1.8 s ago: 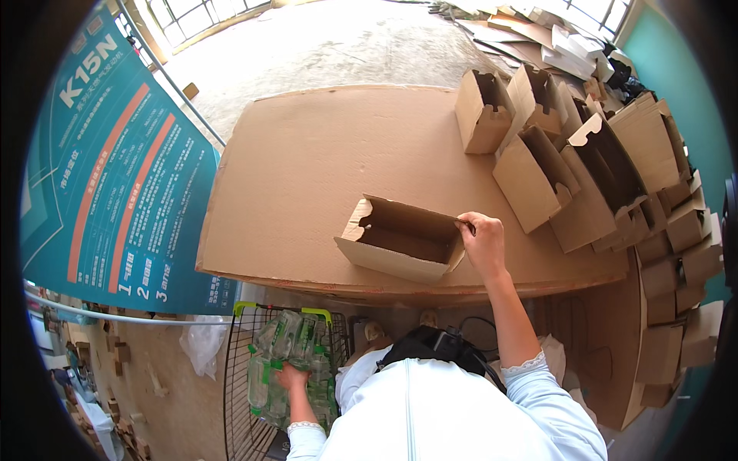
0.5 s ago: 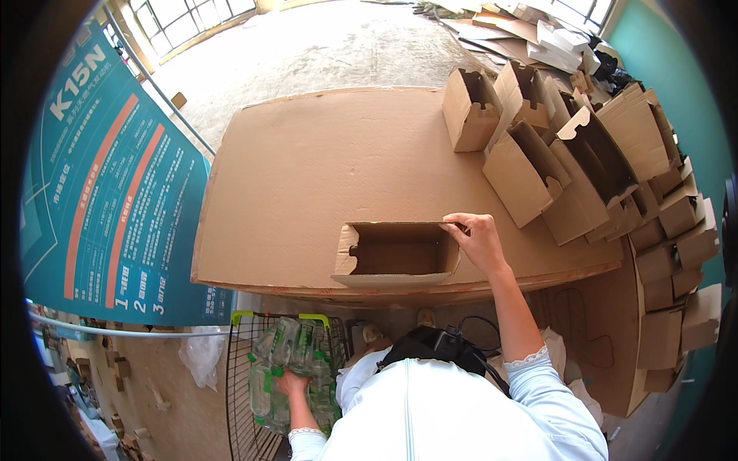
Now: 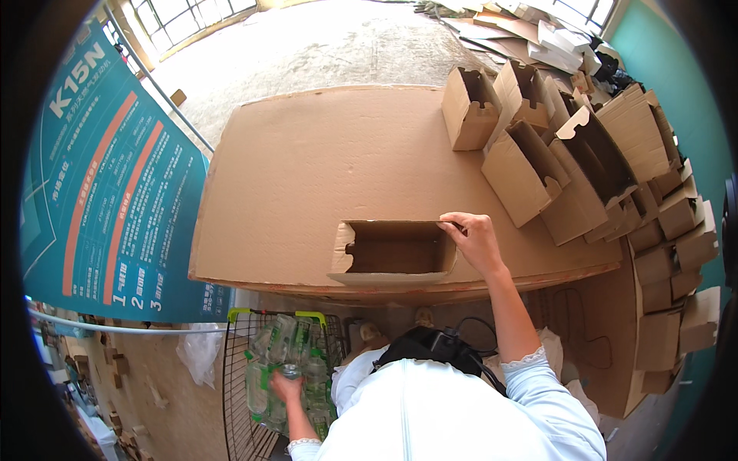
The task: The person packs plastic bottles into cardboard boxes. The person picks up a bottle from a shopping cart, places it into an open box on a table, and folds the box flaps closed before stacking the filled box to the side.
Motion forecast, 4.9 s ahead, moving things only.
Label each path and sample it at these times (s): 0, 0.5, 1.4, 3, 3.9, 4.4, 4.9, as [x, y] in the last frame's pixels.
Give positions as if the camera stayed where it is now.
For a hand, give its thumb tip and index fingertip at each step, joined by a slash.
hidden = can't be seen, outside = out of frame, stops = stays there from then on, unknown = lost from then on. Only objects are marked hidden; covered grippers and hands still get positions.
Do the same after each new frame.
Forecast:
brown cardboard box: [392, 251] [394, 251] [415, 245] [397, 243] [392, 248] [378, 248] [242, 227]
clear plastic bottle with green cap: [295, 349] [218, 347] [397, 243] [400, 253] hidden hidden hidden
left hand: [304, 377]/[279, 368] [212, 355]/[187, 354] [408, 269]/[402, 227] [360, 287]/[356, 278] [369, 275]/[362, 238] [376, 285]/[359, 233] [248, 247]/[214, 227]
right hand: [441, 224]/[445, 220] [442, 222]/[443, 219] [436, 215]/[442, 221] [435, 271]/[445, 227] [416, 267]/[417, 228] [409, 265]/[402, 211] [341, 266]/[314, 234]

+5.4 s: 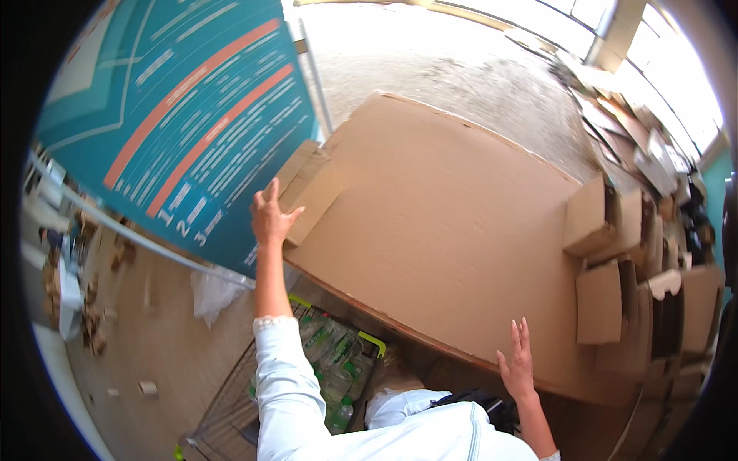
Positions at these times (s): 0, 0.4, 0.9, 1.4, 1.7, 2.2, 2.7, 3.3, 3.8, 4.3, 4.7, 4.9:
brown cardboard box: [605, 303] [605, 303] [607, 296] [538, 304] [503, 313] [471, 320] [481, 319] [488, 340] [509, 339] [502, 335] stops
clear plastic bottle with green cap: hidden hidden hidden hidden hidden [307, 388] [295, 389] [364, 377] [525, 345] [474, 333] [470, 336] [493, 345]
left hand: [299, 211]/[274, 179] [299, 205]/[281, 176] [589, 309]/[609, 297] [529, 337]/[533, 329] [504, 370]/[511, 353] [320, 404]/[298, 396] [305, 402]/[289, 399] [350, 423]/[361, 338] [514, 368]/[528, 327] [450, 343]/[463, 313] [454, 329]/[452, 324] [495, 340]/[491, 317]
right hand: [498, 354]/[512, 321] [518, 366]/[541, 342] [560, 377]/[580, 359] [552, 375]/[572, 348] [521, 359]/[516, 345] [486, 364]/[485, 350] [494, 377]/[487, 348] [524, 375]/[523, 371] [529, 375]/[530, 372] [514, 370]/[517, 367] [515, 369]/[517, 367] [515, 369]/[529, 351]

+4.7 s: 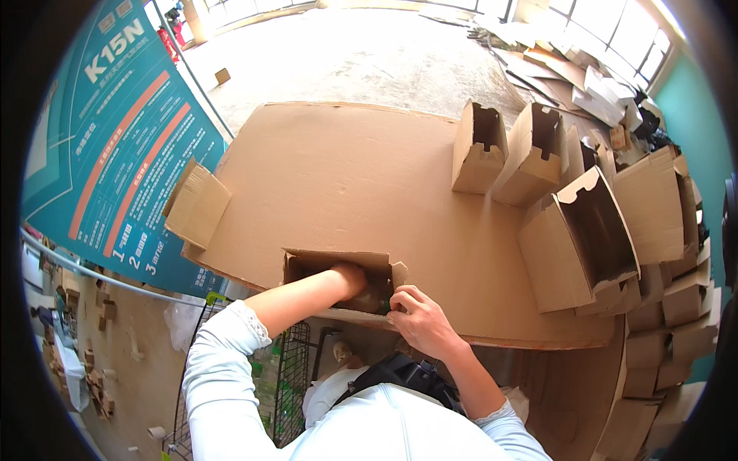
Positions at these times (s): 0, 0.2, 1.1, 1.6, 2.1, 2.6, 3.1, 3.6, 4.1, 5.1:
brown cardboard box: [344, 285] [339, 284] [331, 289] [336, 287] [336, 282] [284, 193] [247, 142] [239, 143] [233, 139] [233, 139]
brown cardboard box: [578, 241] [578, 241] [578, 241] [578, 241] [578, 241] [578, 241] [578, 241] [578, 241] [578, 241] [571, 225]
left hand: [348, 294]/[348, 290] [358, 292]/[357, 271] [318, 295]/[293, 261] [337, 308]/[323, 263] [332, 310]/[326, 262] [289, 209]/[268, 181] [250, 154]/[234, 135] [234, 160]/[220, 138] [278, 183]/[267, 159] [547, 171]/[541, 171]
right hand: [393, 323]/[393, 319] [389, 321]/[392, 299] [383, 297]/[394, 262] [369, 320]/[367, 275] [384, 294]/[370, 262] [401, 307]/[394, 280] [406, 315]/[402, 287] [406, 312]/[400, 287] [400, 304]/[395, 283] [549, 334]/[567, 314]

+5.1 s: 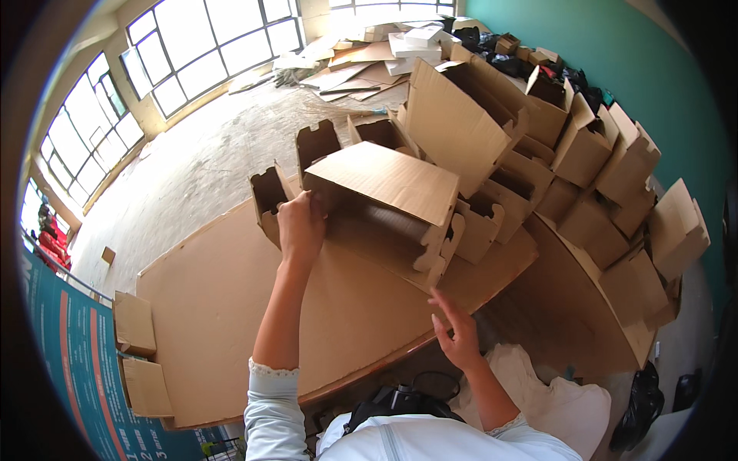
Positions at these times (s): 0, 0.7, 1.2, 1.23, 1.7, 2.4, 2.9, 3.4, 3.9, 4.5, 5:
brown cardboard box: [384, 213] [261, 369] [279, 356] [282, 354] [296, 353] [287, 370] [280, 372] [267, 386] [272, 380] [272, 377] [284, 373]
clear plastic bottle with green cap: hidden hidden outside outside outside [177, 460] [255, 377] [292, 382] [262, 393] hidden hidden
left hand: [314, 198]/[312, 201] [216, 398]/[219, 405] [221, 419]/[233, 421] [225, 429]/[234, 430] outside outside/[172, 452] [270, 396]/[248, 369] [280, 388]/[279, 381] [251, 397]/[238, 371] [245, 399]/[210, 385] [279, 408]/[241, 367]
right hand: [434, 318]/[434, 292] [298, 402]/[268, 381] [303, 374]/[297, 366] [304, 370]/[299, 362] [310, 375]/[310, 368] [319, 387]/[317, 385] [313, 384]/[313, 382] [302, 399]/[302, 395] [296, 392]/[285, 379] [288, 371]/[265, 342] [305, 394]/[274, 361]

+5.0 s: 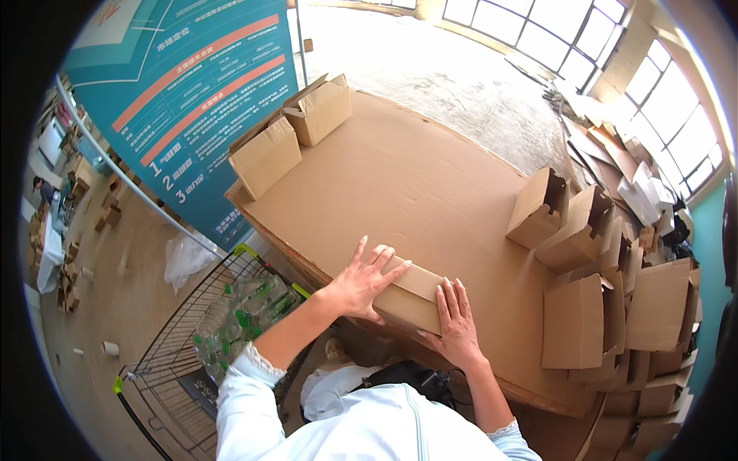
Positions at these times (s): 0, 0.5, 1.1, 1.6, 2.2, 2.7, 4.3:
brown cardboard box: [407, 295] [403, 243] [389, 113] [382, 100] [381, 100] [375, 97] [369, 84]
left hand: [382, 316]/[409, 261] [386, 270]/[394, 222] [397, 123]/[385, 97] [369, 100]/[386, 79] [404, 104]/[415, 86] [391, 94]/[410, 83] [308, 131]/[291, 106]
right hand: [420, 333]/[439, 289] [445, 305]/[463, 271] [431, 286]/[442, 261] unknown

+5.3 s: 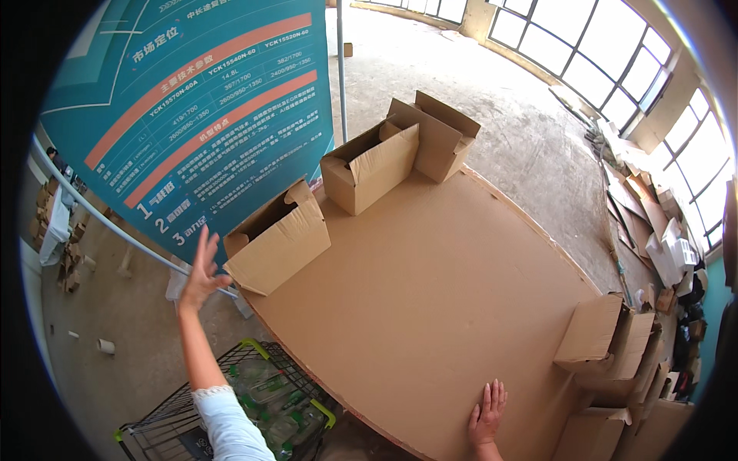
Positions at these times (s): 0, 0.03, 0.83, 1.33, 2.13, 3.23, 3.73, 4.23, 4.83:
brown cardboard box: [278, 240] [278, 240] [294, 218] [296, 224] stops
brown cardboard box: [590, 333] [590, 333] [590, 333] [590, 333] [475, 404] [453, 447] [479, 460] outside outside
clear plastic bottle with green cap: hidden hidden hidden hidden hidden [214, 420] outside [431, 435] [433, 459]
left hand: [231, 282]/[206, 224] [233, 291]/[209, 236] [285, 272]/[273, 251] [404, 426]/[412, 407] outside/[312, 459] [226, 434]/[209, 411] outside [417, 443]/[424, 422] outside/[394, 453]
right hand: [476, 408]/[488, 386] [477, 408]/[489, 386] [472, 407]/[483, 386] [525, 372]/[556, 350] [488, 418]/[486, 416] outside outside outside outside

